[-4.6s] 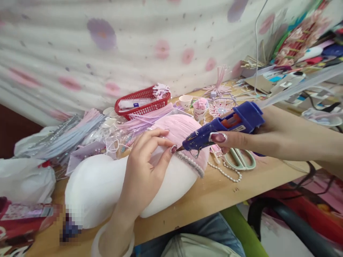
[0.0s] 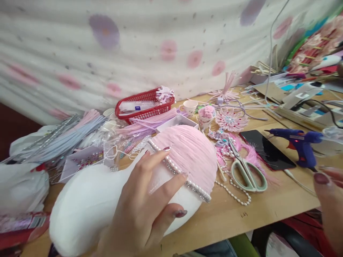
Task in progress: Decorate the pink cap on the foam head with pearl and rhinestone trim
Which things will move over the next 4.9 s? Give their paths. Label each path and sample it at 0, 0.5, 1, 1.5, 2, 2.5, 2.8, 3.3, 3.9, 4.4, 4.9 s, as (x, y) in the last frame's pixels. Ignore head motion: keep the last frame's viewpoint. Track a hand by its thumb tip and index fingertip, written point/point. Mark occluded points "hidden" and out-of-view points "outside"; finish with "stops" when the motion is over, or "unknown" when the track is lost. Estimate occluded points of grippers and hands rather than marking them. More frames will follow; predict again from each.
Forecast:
left hand: (179, 205)/(186, 175) (188, 197)/(187, 172) (154, 169)/(160, 141) (158, 164)/(158, 137) (158, 164)/(158, 137) (158, 165)/(157, 138) (158, 165)/(154, 136) (157, 164)/(161, 140) (159, 165)/(160, 137) (153, 172)/(148, 144) outside

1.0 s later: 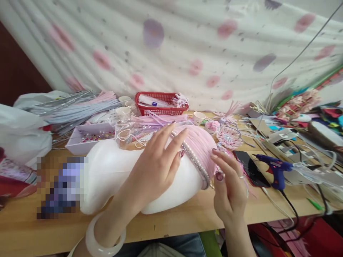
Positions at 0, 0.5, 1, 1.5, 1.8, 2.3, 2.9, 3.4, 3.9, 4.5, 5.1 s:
left hand: (179, 152)/(187, 132) (179, 151)/(180, 130) (179, 151)/(180, 131) (179, 151)/(179, 131) (179, 152)/(180, 129) (178, 151)/(183, 134) (179, 152)/(182, 131) (176, 155)/(171, 134) (58, 216)/(25, 167) (77, 224)/(82, 216) (57, 234)/(67, 222)
right hand: (214, 172)/(209, 156) (204, 180)/(200, 165) (200, 179)/(197, 161) (201, 180)/(199, 161) (204, 180)/(202, 165) (205, 176)/(198, 161) (210, 182)/(203, 171) (191, 178)/(191, 158) (189, 174)/(189, 155) (187, 172)/(185, 151) (187, 171)/(186, 150)

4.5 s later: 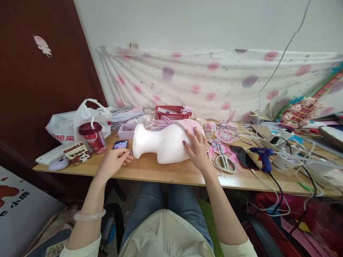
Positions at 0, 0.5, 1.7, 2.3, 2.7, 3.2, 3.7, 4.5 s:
left hand: (133, 152)/(131, 156) (126, 154)/(125, 158) (148, 162)/(151, 150) (182, 148)/(177, 123) (183, 148)/(177, 124) (183, 148)/(177, 124) (183, 147)/(177, 125) (177, 158)/(175, 126)
right hand: (185, 142)/(185, 132) (186, 142)/(185, 132) (219, 140)/(205, 146) (191, 139)/(199, 127) (191, 139)/(199, 126) (192, 139)/(201, 126) (190, 140)/(194, 125) (204, 137)/(206, 133)

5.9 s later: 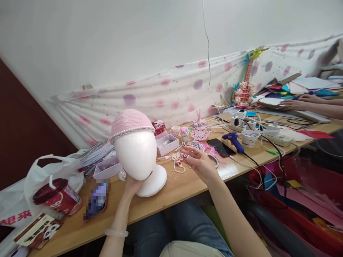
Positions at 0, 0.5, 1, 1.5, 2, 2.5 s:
white foam head with pink cap: (136, 151) (139, 151) (138, 153) (140, 155) stops
left hand: (152, 172)/(140, 158) (151, 181)/(130, 165) (111, 145)/(101, 136) (130, 129)/(119, 113) (120, 127)/(117, 122) (112, 131)/(125, 131)
right hand: (183, 157)/(185, 148) (178, 156)/(177, 153) (154, 123)/(156, 120) (133, 129)/(138, 111) (140, 120)/(140, 111) (145, 118)/(139, 123)

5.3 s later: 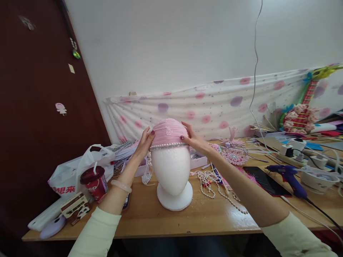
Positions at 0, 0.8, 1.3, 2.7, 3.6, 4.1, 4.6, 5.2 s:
white foam head with pink cap: (171, 163) (171, 159) (171, 161) (169, 149) stops
silver glitter trim strip: hidden hidden hidden hidden (135, 114) (175, 141) (168, 145) (168, 146)
left hand: (153, 128)/(150, 124) (166, 129)/(158, 119) (163, 132)/(155, 121) (130, 142)/(125, 141) (128, 124)/(130, 125) (164, 140)/(172, 140) (151, 144)/(154, 143) (150, 146)/(151, 147)
right hand: (177, 135)/(179, 121) (173, 125)/(174, 118) (187, 135)/(183, 128) (208, 146)/(209, 142) unknown

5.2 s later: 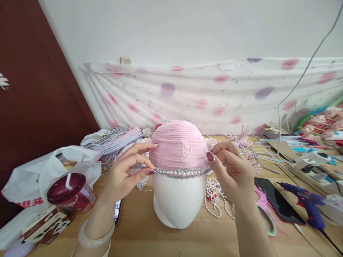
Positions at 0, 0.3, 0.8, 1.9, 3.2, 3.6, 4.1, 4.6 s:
left hand: (151, 166)/(152, 169) (153, 161)/(153, 164) (143, 163)/(154, 164) (168, 185)/(165, 170) (174, 168)/(157, 168) (175, 170)/(157, 169) (173, 171)/(153, 168) (180, 170)/(159, 167)
right hand: (208, 153)/(218, 171) (205, 152)/(214, 167) (205, 153)/(214, 168) (202, 160)/(209, 163) (205, 156)/(207, 159) (207, 179)/(208, 165) (192, 193)/(200, 173) (196, 184)/(196, 170)

